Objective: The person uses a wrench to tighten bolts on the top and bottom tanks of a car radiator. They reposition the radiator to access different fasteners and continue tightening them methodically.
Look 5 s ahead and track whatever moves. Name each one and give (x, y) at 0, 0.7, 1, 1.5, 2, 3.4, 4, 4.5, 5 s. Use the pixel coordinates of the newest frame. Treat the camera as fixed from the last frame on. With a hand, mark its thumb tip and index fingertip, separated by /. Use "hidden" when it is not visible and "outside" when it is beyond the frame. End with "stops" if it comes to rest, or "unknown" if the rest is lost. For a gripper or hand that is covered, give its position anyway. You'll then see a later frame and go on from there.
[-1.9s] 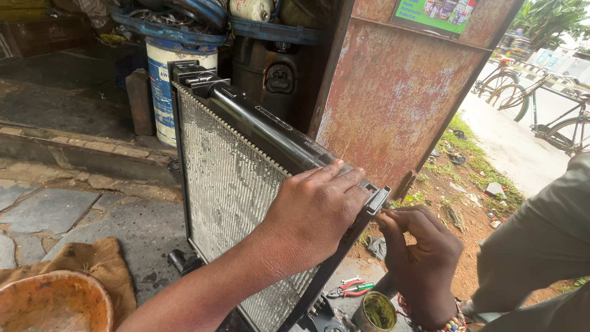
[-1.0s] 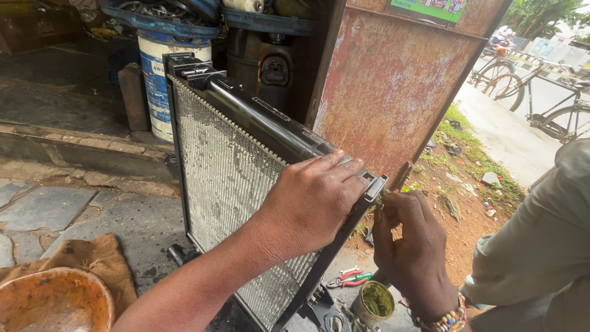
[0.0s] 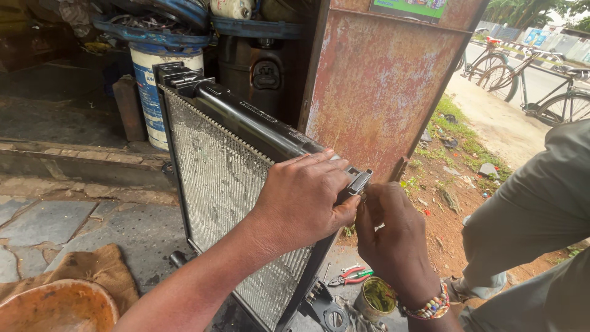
black-framed car radiator: (251, 194) (258, 195) (261, 195) (280, 193) (318, 191) (370, 228) (326, 224) stops
silver open-end wrench: hidden hidden hidden hidden hidden hidden (381, 191) (344, 235) (384, 192)
left hand: (350, 201)/(332, 191) (353, 202)/(344, 178) (347, 211)/(343, 178) (355, 208)/(350, 178) (340, 183)/(332, 180) (369, 230)/(367, 194) (348, 221)/(337, 186) (356, 218)/(345, 186) (351, 212)/(344, 184)
right hand: (361, 205)/(369, 197) (359, 192)/(364, 202) (360, 198)/(366, 200) (367, 204)/(372, 198) (481, 289)/(473, 287) (392, 306)/(384, 300) (378, 189)/(378, 193) (347, 231)/(341, 233) (382, 191)/(378, 190)

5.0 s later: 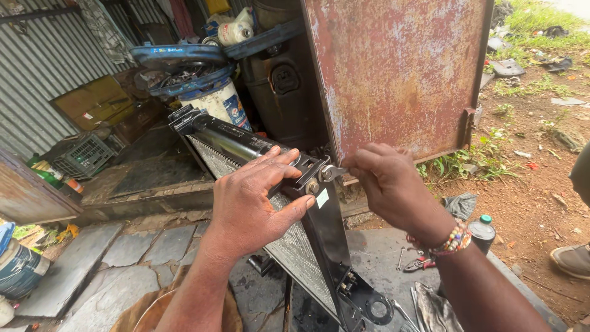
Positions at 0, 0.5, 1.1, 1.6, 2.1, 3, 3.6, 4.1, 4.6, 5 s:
silver open-end wrench: (357, 169) (351, 198) (333, 210) (355, 178) (353, 186) (354, 186) (354, 163) (363, 171) (349, 196) (356, 172)
right hand: (353, 169)/(349, 169) (351, 194)/(341, 194) (336, 205)/(330, 210) (350, 181)/(344, 175) (343, 184)/(338, 185) (340, 180)/(338, 186) (341, 166)/(350, 164) (350, 165)/(357, 173) (337, 185)/(337, 194) (336, 174)/(349, 172)

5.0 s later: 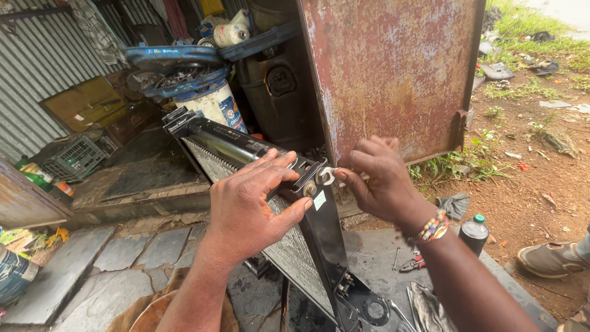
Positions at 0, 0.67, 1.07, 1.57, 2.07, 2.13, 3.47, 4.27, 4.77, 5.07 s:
black-framed car radiator: (284, 222) (284, 220) (285, 222) (285, 221) (286, 221) (285, 220) (280, 223) (278, 222) (269, 224) (269, 225)
silver open-end wrench: (352, 173) (360, 183) (350, 189) (350, 194) (352, 195) (352, 192) (340, 205) (343, 202) (349, 190) (327, 214)
right hand: (333, 176)/(345, 173) (346, 181)/(348, 190) (335, 181)/(340, 192) (337, 187)/(338, 203) (337, 190)/(338, 205) (338, 188)/(338, 200) (339, 203)/(331, 219) (342, 196)/(334, 213) (336, 184)/(346, 191) (324, 217)/(318, 223)

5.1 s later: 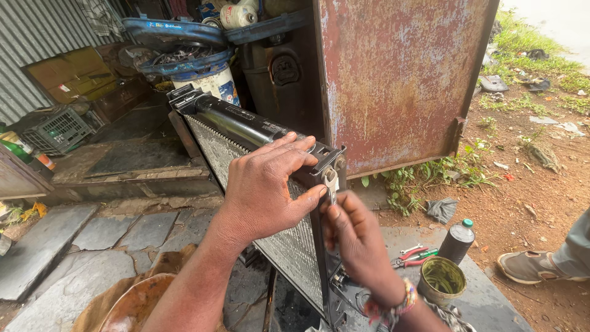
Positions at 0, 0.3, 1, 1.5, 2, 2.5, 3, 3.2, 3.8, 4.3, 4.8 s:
silver open-end wrench: (335, 203) (366, 192) (360, 211) (358, 179) (354, 182) (359, 161) (363, 177) (362, 168) (358, 186) (339, 204) (357, 173)
right hand: (331, 206)/(325, 211) (347, 193)/(351, 189) (333, 186)/(345, 174) (363, 184)/(359, 180) (348, 188)/(339, 182) (366, 165)/(354, 160) (357, 185)/(350, 181) (366, 171)/(355, 168) (355, 191)/(346, 186) (339, 202)/(334, 206) (353, 178)/(346, 173)

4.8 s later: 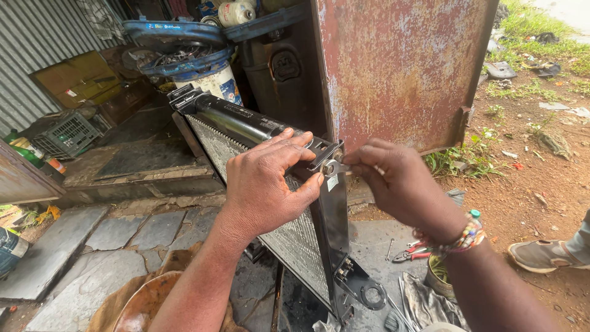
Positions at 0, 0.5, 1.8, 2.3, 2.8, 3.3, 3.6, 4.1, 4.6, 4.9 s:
silver open-end wrench: (358, 168) (356, 185) (357, 171) (360, 180) (345, 198) (353, 181) (358, 195) (343, 195) (355, 171) (352, 181)
right hand: (353, 173)/(346, 169) (357, 188)/(348, 186) (354, 175)/(347, 171) (358, 182)/(349, 180) (345, 195)/(337, 204) (340, 180)/(335, 190) (354, 186)/(351, 202) (339, 187)/(337, 199) (344, 170)/(355, 174) (340, 179)/(342, 186)

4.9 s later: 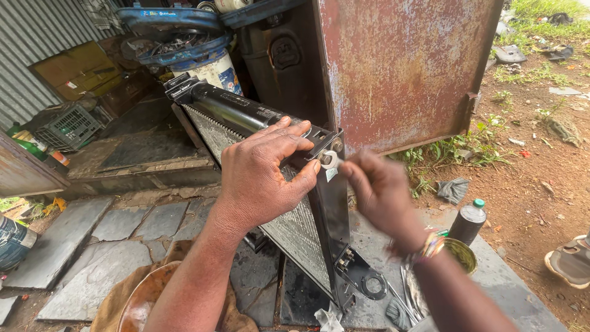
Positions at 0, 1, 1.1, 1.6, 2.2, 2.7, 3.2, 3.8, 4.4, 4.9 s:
silver open-end wrench: (351, 171) (340, 185) (335, 185) (356, 164) (355, 187) (351, 176) (328, 188) (356, 169) (348, 192) (349, 180)
right hand: (339, 168)/(341, 176) (335, 179)/(332, 196) (337, 189)/(327, 206) (346, 162)/(353, 175) (357, 186)/(342, 191) (342, 174)/(337, 171) (331, 195)/(322, 214) (347, 167)/(348, 185) (356, 185)/(341, 212) (340, 172)/(341, 196)

